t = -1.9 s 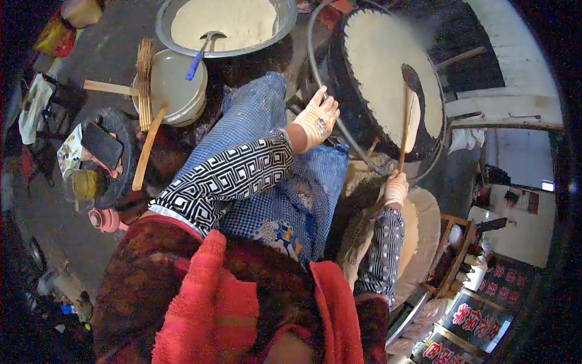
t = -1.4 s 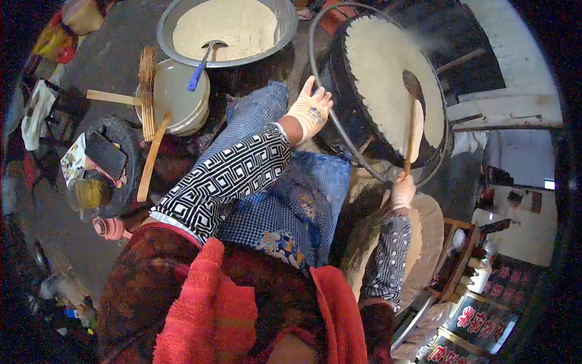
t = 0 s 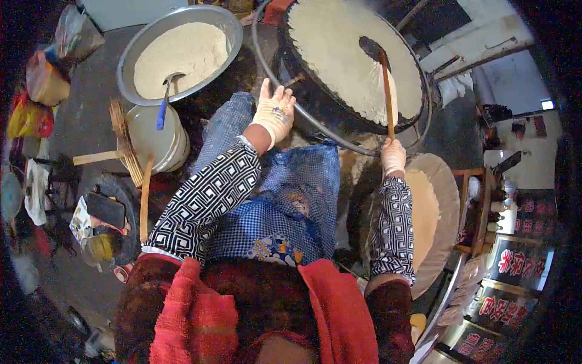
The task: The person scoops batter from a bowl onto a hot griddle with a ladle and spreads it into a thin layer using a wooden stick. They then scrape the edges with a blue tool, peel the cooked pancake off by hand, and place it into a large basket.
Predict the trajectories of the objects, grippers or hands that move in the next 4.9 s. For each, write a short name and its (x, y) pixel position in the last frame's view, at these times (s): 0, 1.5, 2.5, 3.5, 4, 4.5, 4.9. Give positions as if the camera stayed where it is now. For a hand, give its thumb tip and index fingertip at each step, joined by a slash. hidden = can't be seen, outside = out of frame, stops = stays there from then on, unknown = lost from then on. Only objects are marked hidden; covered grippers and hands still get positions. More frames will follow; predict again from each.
long wooden spreading stick: (388, 96) (359, 103) (367, 92) (387, 98) (383, 105) (396, 114) (391, 110)
round rotating griddle with metal ring: (350, 66) (349, 69) (349, 66) (363, 70) (372, 89) (367, 76) (371, 82)
left hand: (289, 115)/(290, 97) (300, 126)/(301, 107) (262, 71)/(265, 59) (276, 99)/(278, 94) (261, 90)/(260, 85) (277, 112)/(273, 110) (352, 227)/(353, 214)
right hand: (385, 139)/(388, 146) (370, 160)/(376, 164) (381, 144)/(387, 149) (397, 150)/(400, 154) (393, 177)/(393, 163) (391, 164)/(388, 153) (382, 160)/(378, 148)

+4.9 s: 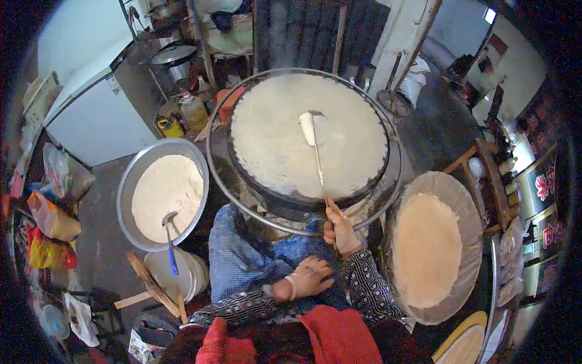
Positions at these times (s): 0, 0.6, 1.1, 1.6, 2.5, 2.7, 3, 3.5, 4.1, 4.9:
long wooden spreading stick: (319, 164) (337, 190) (316, 172) (334, 184) (304, 169) (265, 168) (301, 151) (310, 167) (371, 158) (344, 160)
metal ladle with blue handle: (170, 241) (169, 236) (155, 236) (272, 140) (190, 205) (172, 229) (170, 223) (175, 232) stops
left hand: (329, 274)/(327, 263) (179, 258)/(170, 246) (171, 266)/(158, 251) (272, 180)/(261, 159) (195, 229)/(195, 222) (179, 242)/(178, 238) (192, 220)/(184, 207) (258, 222)/(251, 211) (317, 245)/(311, 228) (302, 243)/(293, 230)
right hand: (329, 210)/(326, 200) (333, 227)/(332, 218) (320, 215)/(316, 205) (333, 229)/(331, 217) (316, 218)/(315, 205) (281, 215)/(281, 202) (314, 207)/(314, 195) (329, 219)/(328, 206) (379, 199)/(379, 185) (358, 202)/(358, 190)

